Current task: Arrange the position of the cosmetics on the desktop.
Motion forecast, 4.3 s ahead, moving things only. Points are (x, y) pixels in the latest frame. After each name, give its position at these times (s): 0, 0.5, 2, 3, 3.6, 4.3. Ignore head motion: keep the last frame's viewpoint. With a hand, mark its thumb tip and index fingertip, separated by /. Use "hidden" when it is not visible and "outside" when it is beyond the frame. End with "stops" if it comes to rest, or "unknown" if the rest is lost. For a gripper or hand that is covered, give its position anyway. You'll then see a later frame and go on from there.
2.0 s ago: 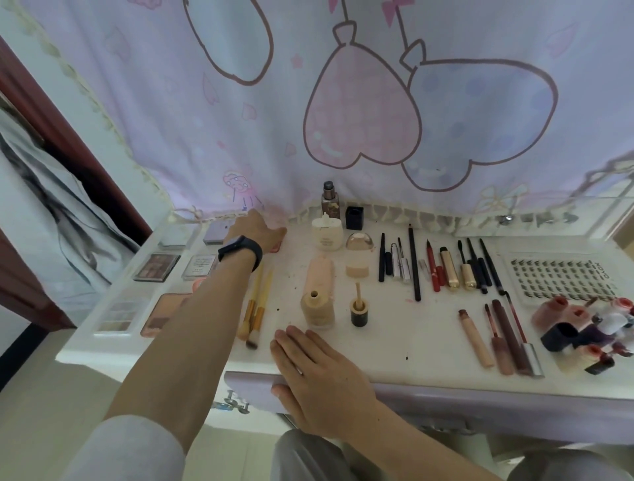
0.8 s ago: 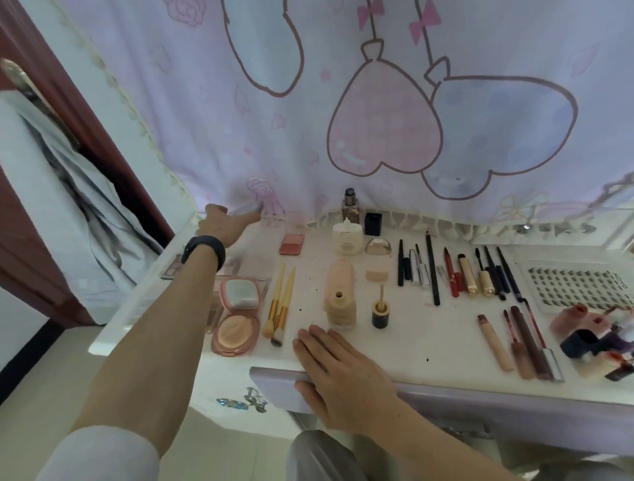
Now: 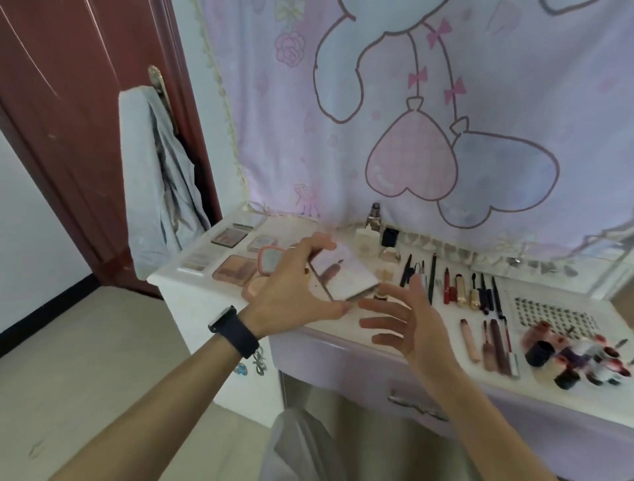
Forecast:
silver mirrored powder compact: (342, 272) (439, 317) (459, 363) (427, 366) (383, 333) (323, 328)
left hand: (348, 307)/(334, 249) (430, 342)/(401, 271) (438, 360)/(421, 305) (408, 353)/(410, 330) (362, 317)/(370, 322) (298, 305)/(308, 290)
right hand: (408, 273)/(369, 290) (434, 331)/(422, 332) (437, 365)/(445, 317) (419, 356)/(411, 375) (383, 330)/(374, 333) (348, 298)/(333, 308)

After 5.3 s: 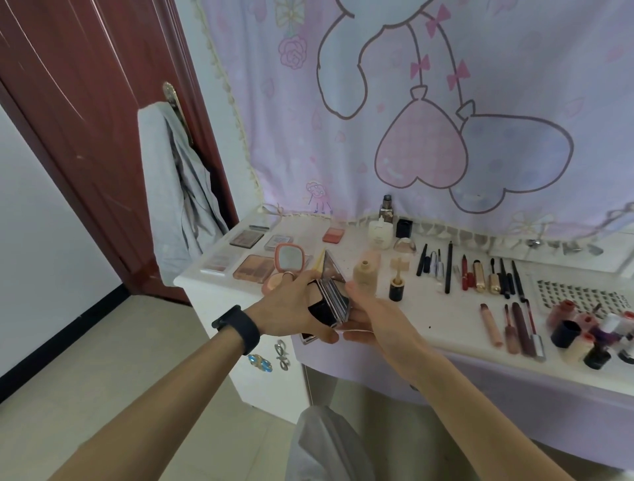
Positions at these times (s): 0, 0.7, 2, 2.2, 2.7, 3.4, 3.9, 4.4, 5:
silver mirrored powder compact: (327, 299) (258, 223) (307, 208) (310, 212) (309, 214) stops
small clear palette with red shades: (278, 241) (278, 241) (278, 241) (278, 241) (278, 241) (278, 241) (283, 239) (272, 212) (323, 226)
left hand: (335, 337)/(326, 274) (288, 233)/(254, 215) (320, 223)/(290, 216) (323, 226)/(287, 208) (316, 232)/(286, 209) (301, 220)/(284, 215) (294, 240)/(274, 244) (283, 218)/(263, 212) (333, 238)/(316, 205)
right hand: (348, 281)/(327, 298) (326, 317)/(331, 294) (324, 322)/(329, 298) (324, 322)/(329, 298) (324, 321)/(329, 297) (323, 321)/(328, 298) (325, 321)/(330, 298) (324, 320)/(330, 297) (352, 289)/(342, 286)

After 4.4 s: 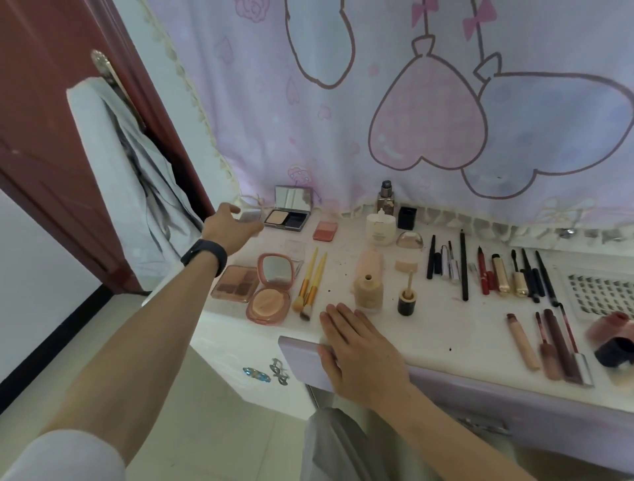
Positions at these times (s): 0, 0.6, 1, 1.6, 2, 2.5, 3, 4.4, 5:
small clear palette with red shades: (250, 213) (316, 247) (421, 329) (470, 357) (468, 363) (464, 365) (460, 362) (447, 353) (451, 354)
left hand: (265, 221)/(240, 213) (330, 265)/(303, 219) (435, 363)/(423, 285) (482, 379)/(464, 323) (490, 407)/(478, 332) (478, 397)/(461, 340) (475, 387)/(460, 347) (460, 375)/(447, 338) (465, 392)/(457, 324)
right hand: (325, 347)/(329, 315) (358, 325)/(345, 319) (451, 332)/(431, 328) (477, 356)/(458, 362) (483, 367)/(447, 359) (468, 403)/(457, 348) (467, 388)/(454, 349) (462, 391)/(450, 352) (462, 394)/(454, 338)

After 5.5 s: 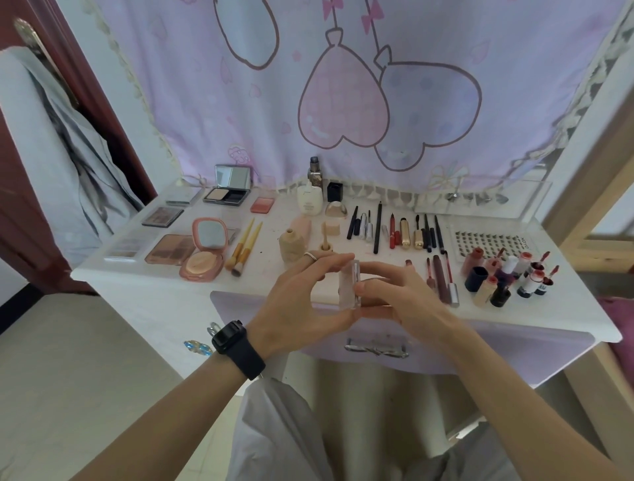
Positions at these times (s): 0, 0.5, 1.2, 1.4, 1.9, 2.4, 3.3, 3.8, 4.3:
small clear palette with red shades: (350, 285) (349, 283) (341, 272) (334, 269) (306, 284) (277, 331) (267, 305) (190, 253) (151, 198)
left hand: (362, 309)/(355, 254) (352, 303)/(357, 256) (322, 268)/(324, 277) (304, 255)/(317, 249) (260, 260)/(280, 271) (270, 300)/(282, 301) (289, 316)/(269, 276) (218, 273)/(204, 250) (172, 198)/(147, 191)
right hand: (354, 288)/(344, 265) (355, 294)/(344, 257) (356, 262)/(334, 254) (357, 263)/(340, 259) (324, 288)/(325, 273) (291, 296)/(286, 302) (285, 295)/(276, 295) (269, 298)/(269, 274) (246, 296)/(259, 275)

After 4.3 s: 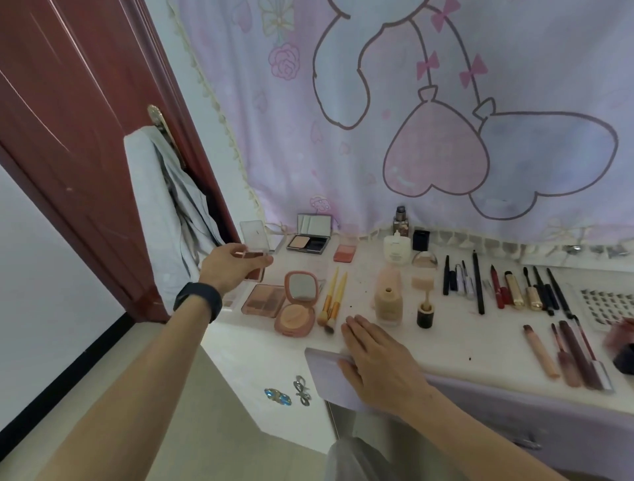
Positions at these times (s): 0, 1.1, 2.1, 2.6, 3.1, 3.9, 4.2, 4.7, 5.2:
small clear palette with red shades: (255, 256) (289, 268) (288, 263) stops
brown contour palette with translucent lid: (265, 300) (265, 300) (265, 300) (270, 300) (242, 273) (428, 348) (452, 364) (456, 367) (465, 372)
left hand: (272, 256)/(247, 247) (306, 264)/(282, 262) (280, 287)/(263, 283) (284, 301)/(264, 304) (256, 261)/(241, 264) (445, 384)/(414, 304) (463, 395)/(432, 322) (451, 345)/(433, 340) (478, 372)/(452, 342)
right hand: (343, 359)/(351, 333) (342, 359)/(348, 326) (343, 360)/(348, 327) (344, 359)/(350, 327) (342, 360)/(348, 330) (443, 352)/(434, 356) (467, 374)/(452, 376) (489, 387)/(463, 369) (490, 389)/(469, 371)

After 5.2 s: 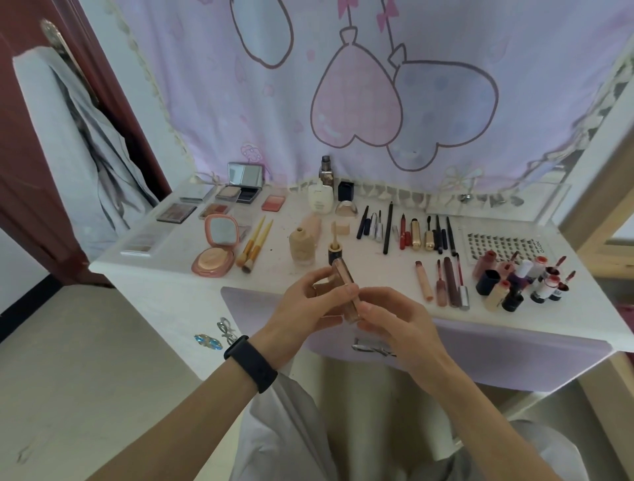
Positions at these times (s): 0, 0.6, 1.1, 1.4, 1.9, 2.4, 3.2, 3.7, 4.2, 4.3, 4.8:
brown contour palette with translucent lid: (345, 290) (335, 289) (301, 298) (280, 319) (275, 314) (221, 309) (163, 230) (185, 238) stops
left hand: (355, 288)/(345, 269) (327, 268)/(347, 290) (288, 282)/(316, 290) (272, 290)/(285, 300) (279, 346)/(271, 290) (239, 336)/(222, 282) (185, 240)/(160, 231) (203, 247)/(180, 241) (193, 254)/(177, 235) (194, 253)/(174, 232) (189, 240)/(171, 228)
right hand: (359, 299)/(350, 289) (357, 301)/(349, 285) (339, 259)/(326, 273) (330, 272)/(317, 287) (309, 282)/(296, 293) (254, 284)/(244, 298) (266, 310)/(279, 275) stops

